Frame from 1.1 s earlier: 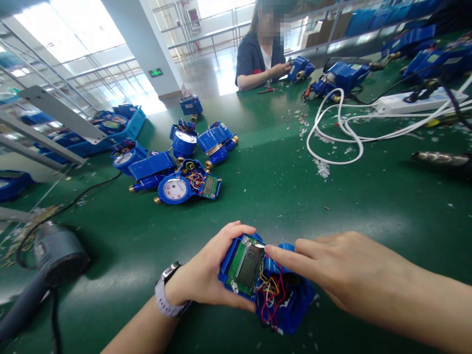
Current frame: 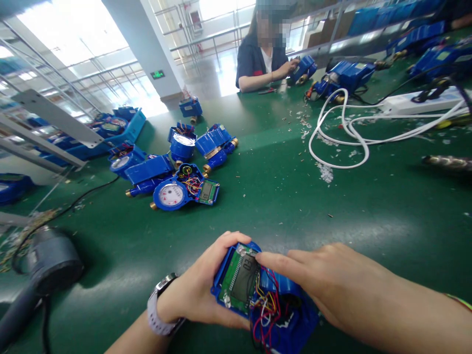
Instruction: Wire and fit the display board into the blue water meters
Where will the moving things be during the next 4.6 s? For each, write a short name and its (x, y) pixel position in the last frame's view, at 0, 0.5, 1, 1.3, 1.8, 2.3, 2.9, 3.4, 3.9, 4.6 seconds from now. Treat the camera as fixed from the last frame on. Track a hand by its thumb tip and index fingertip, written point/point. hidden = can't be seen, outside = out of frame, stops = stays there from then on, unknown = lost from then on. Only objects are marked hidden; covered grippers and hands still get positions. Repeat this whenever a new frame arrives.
blue water meter body: (285, 317) (285, 311) (285, 310) (290, 309) (292, 309) (291, 311) (295, 319) (270, 296) (269, 283) (267, 283)
LCD display board in blue holder: (238, 280) (240, 278) (240, 276) (244, 280) (246, 283) (243, 281) (247, 295) outside outside outside
left hand: (249, 337)/(248, 240) (251, 340)/(250, 241) (252, 332)/(249, 239) (253, 341)/(248, 236) (256, 340)/(252, 245) (261, 337)/(252, 243) (258, 350)/(253, 253) outside/(239, 314) outside/(261, 335) outside
right hand: (304, 273)/(260, 262) (310, 271)/(265, 263) (297, 271)/(254, 254) (304, 270)/(258, 257) (325, 284)/(271, 268) (309, 277)/(263, 258) (319, 280)/(266, 269) unknown

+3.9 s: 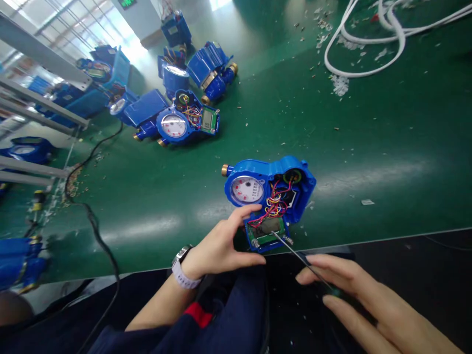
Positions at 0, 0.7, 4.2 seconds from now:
blue water meter body: (270, 187) (269, 186) (263, 194)
LCD display board in blue holder: (267, 232) (284, 237) (270, 260)
green-handled screwdriver: (319, 276) (322, 247) hidden
left hand: (266, 263)/(261, 208) (273, 260)/(265, 223) (274, 315)/(292, 255)
right hand: (328, 295)/(305, 265) (316, 259)/(312, 241) unknown

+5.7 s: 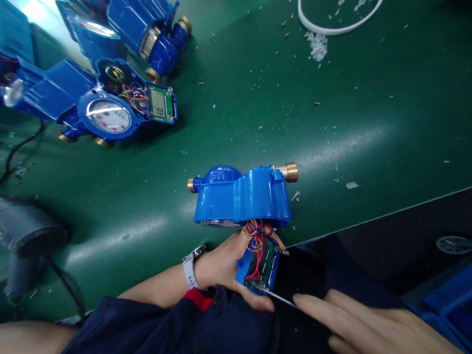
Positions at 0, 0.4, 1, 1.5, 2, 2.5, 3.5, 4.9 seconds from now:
blue water meter body: (243, 197) (243, 197) (243, 197) (243, 197) (243, 197) (243, 197) (243, 197) (237, 205)
LCD display board in blue holder: (259, 264) (260, 268) (261, 265) (258, 262) (260, 260) (258, 264) (259, 263) (230, 275)
left hand: (271, 328)/(278, 243) (276, 319)/(281, 253) (276, 324)/(281, 254) (269, 311)/(269, 231) (274, 332)/(275, 236) (274, 333)/(275, 237) (278, 312)/(269, 231) (207, 263)/(235, 233)

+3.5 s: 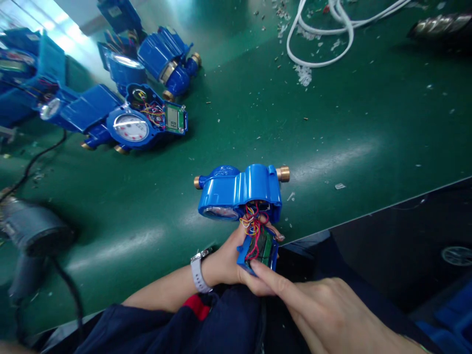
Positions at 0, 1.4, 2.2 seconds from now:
blue water meter body: (241, 194) (240, 200) (236, 202)
LCD display board in blue holder: (259, 254) (233, 263) (228, 264)
green-handled screwdriver: hidden (330, 262) (231, 235)
left hand: (276, 295)/(268, 226) (213, 249)/(237, 228) (248, 290)/(237, 229)
right hand: (305, 307)/(256, 267) (319, 275)/(294, 242) (256, 249)/(245, 249)

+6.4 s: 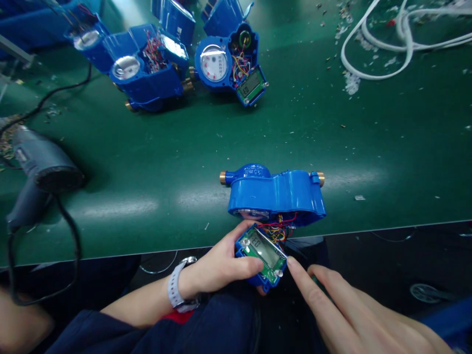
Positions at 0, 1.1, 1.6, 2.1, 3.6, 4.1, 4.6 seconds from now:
LCD display board in blue holder: (262, 257) (263, 252) (266, 256) (266, 253) (271, 257) (275, 256) (277, 257)
green-handled screwdriver: hidden hidden hidden (291, 245) (305, 222) (313, 231) (313, 251)
left hand: (271, 263)/(270, 231) (274, 265)/(271, 229) (276, 274)/(273, 235) (277, 266)/(272, 230) (279, 282)/(283, 235) (290, 279)/(287, 234) (297, 286)/(284, 228)

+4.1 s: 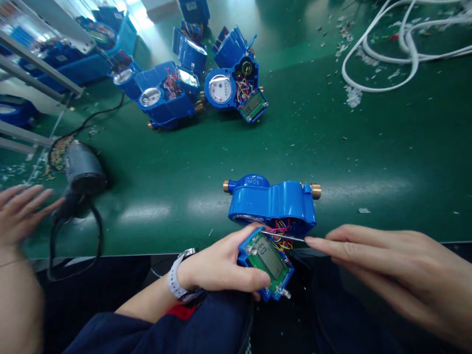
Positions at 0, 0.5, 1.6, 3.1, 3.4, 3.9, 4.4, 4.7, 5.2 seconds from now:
LCD display board in blue holder: (267, 263) (269, 264) (270, 262) (272, 258) (273, 260) (272, 262) (273, 265) (273, 266) (277, 264)
green-handled screwdriver: (304, 241) (304, 260) (306, 265) (297, 236) (312, 234) (298, 234) (286, 235) (279, 235) (293, 227)
left hand: (276, 284)/(281, 243) (284, 291)/(279, 236) (286, 284)/(275, 236) (285, 287)/(281, 237) (286, 287)/(288, 239) (289, 292)/(285, 244) (287, 295)/(281, 248) (287, 296)/(282, 251) (287, 290)/(291, 241)
right hand: (353, 251)/(305, 242) (369, 304)/(315, 269) (358, 304)/(302, 266) (370, 283)/(303, 248) (333, 254)/(304, 241) (307, 241)/(307, 254) (291, 232)/(304, 246) (280, 234)/(304, 241) (293, 230)/(320, 237)

